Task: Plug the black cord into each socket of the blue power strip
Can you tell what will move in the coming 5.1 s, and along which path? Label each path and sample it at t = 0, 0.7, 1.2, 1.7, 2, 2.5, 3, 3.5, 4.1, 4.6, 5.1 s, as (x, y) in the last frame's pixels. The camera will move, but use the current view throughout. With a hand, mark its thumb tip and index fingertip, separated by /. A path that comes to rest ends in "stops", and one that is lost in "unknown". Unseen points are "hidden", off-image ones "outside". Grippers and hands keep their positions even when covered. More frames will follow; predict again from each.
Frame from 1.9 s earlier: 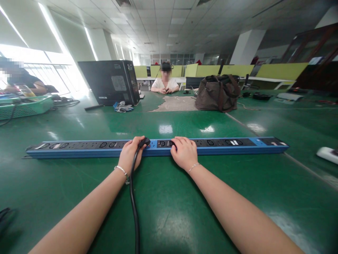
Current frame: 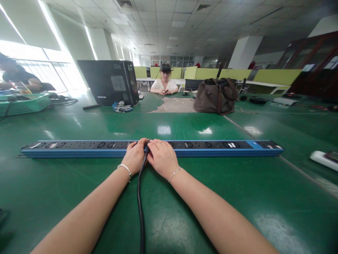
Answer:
black power cord with plug: (147, 146) (147, 147) (148, 146) (150, 144) (155, 138) (186, 137) (184, 141) (183, 141) (183, 142) (182, 145) (181, 143)
right hand: (148, 152)/(147, 145) (148, 150)/(147, 148) (148, 150)/(148, 143) (150, 147)/(150, 140) (152, 141)/(153, 134) (182, 139)/(182, 132) (182, 143)/(179, 137) (181, 143)/(178, 137) (181, 144)/(178, 138) (179, 147)/(178, 140) (178, 144)/(178, 140)

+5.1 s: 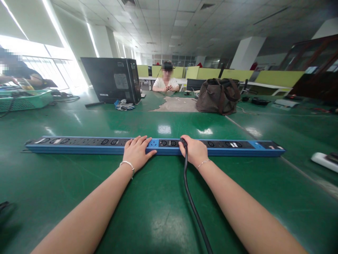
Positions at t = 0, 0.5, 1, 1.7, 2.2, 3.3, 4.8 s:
black power cord with plug: (184, 143) (184, 144) (185, 144) (184, 144) (184, 144) (211, 136) (225, 142)
right hand: (181, 143)/(180, 139) (181, 144)/(180, 138) (181, 145)/(180, 138) (181, 144)/(180, 138) (181, 145)/(180, 139) (206, 136)/(206, 132) (221, 143)/(219, 139)

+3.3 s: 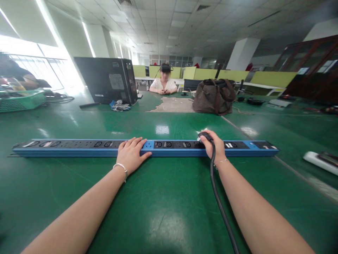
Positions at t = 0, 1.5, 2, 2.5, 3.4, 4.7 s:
black power cord with plug: (206, 136) (220, 142) stops
right hand: (202, 137)/(202, 133) (217, 143)/(215, 139) (216, 146)/(215, 140) (215, 143)/(215, 140) (216, 144)/(215, 138) (213, 144)/(217, 142)

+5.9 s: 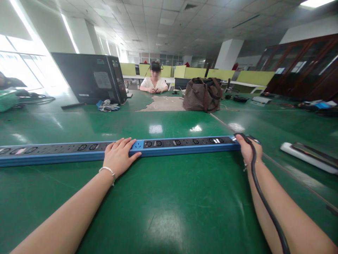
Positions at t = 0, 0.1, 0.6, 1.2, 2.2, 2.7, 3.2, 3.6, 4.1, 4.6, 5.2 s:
black power cord with plug: (240, 136) (240, 136) (234, 136) hidden (236, 139) (236, 140) (236, 140) (247, 133) (242, 136) (242, 138) (242, 139)
right hand: (237, 136)/(238, 139) (236, 136)/(237, 139) (230, 136)/(232, 139) unknown

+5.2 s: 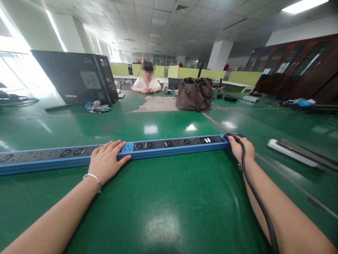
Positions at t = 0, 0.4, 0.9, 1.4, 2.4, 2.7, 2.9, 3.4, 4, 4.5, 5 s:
black power cord with plug: (232, 137) (232, 137) (239, 132) (225, 135) (225, 138) (224, 137) (224, 137) (224, 137) (237, 130) (200, 137) (199, 137)
right hand: (230, 137)/(230, 137) (230, 137)/(230, 137) (241, 133)/(241, 133) (226, 135)/(227, 132) (222, 138)/(223, 133) (223, 138)/(223, 133) (222, 138)/(223, 133) (222, 138)/(222, 136) (237, 131)/(232, 130) (200, 135)/(199, 134) (199, 137)/(198, 132)

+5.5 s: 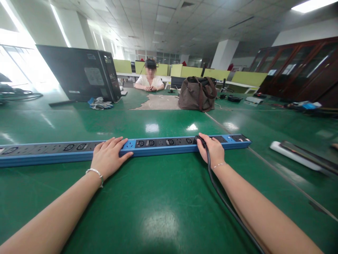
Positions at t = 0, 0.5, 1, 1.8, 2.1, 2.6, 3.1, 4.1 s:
black power cord with plug: (201, 140) (201, 140) (201, 140) (201, 139) (206, 136) (167, 138) (161, 138) (162, 141)
right hand: (199, 140)/(198, 134) (199, 140)/(199, 135) (199, 140)/(200, 135) (199, 140)/(198, 136) (207, 135)/(205, 134) (166, 138)/(165, 133) (159, 138)/(159, 134) (160, 142)/(161, 137)

